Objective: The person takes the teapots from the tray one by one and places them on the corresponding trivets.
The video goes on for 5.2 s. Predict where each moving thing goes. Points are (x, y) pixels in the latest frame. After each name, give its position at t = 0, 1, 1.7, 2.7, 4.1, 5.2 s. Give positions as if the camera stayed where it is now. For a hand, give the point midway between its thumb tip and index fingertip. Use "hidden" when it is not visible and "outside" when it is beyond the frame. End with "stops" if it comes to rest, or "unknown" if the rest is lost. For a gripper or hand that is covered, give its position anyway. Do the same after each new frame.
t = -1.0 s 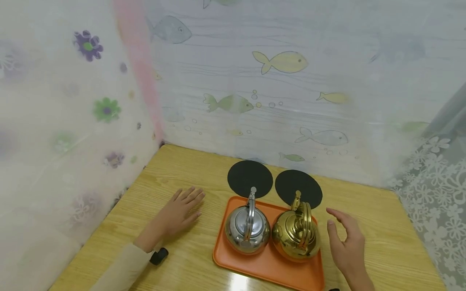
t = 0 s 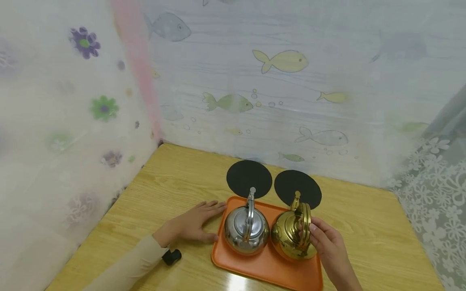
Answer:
gold metal teapot: (295, 235) (294, 235) (295, 235) (297, 226) (299, 205) (300, 193)
right hand: (304, 221) (300, 222) (302, 221) (305, 211) (307, 193) (306, 178)

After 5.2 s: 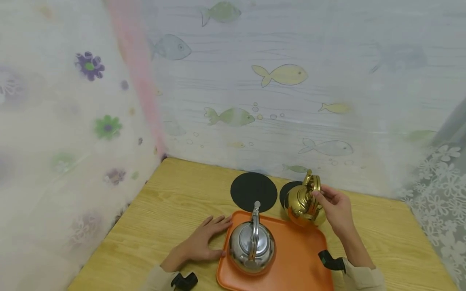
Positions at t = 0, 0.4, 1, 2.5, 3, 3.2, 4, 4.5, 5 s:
right hand: (312, 189) (312, 186) (314, 180) (316, 182) (315, 180) (315, 181) (315, 196) (275, 220) (257, 231)

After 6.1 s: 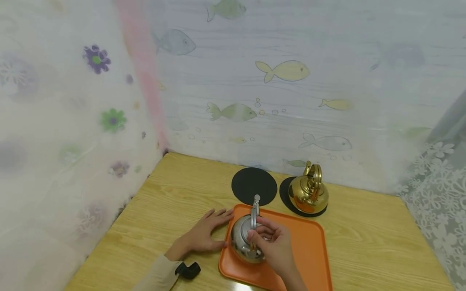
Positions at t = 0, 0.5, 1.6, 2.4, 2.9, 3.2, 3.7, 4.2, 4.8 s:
silver metal teapot: (252, 238) (251, 238) (251, 238) (250, 232) (252, 221) (254, 210) (258, 204) (256, 200) (256, 196)
right hand: (248, 226) (252, 226) (250, 227) (251, 225) (255, 211) (258, 202) (262, 196) (258, 191) (260, 186)

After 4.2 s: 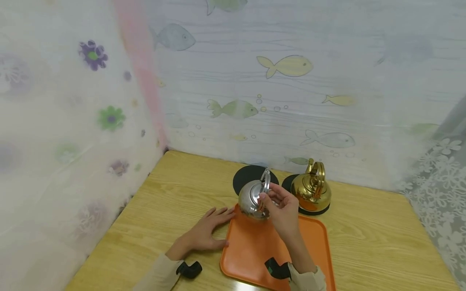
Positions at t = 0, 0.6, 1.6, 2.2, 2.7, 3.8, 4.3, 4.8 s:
silver metal teapot: (258, 199) (258, 194) (261, 187) (262, 183) (260, 181) (257, 181) stops
right hand: (260, 190) (262, 185) (263, 176) (266, 169) (265, 166) (259, 166) (256, 166) (255, 165)

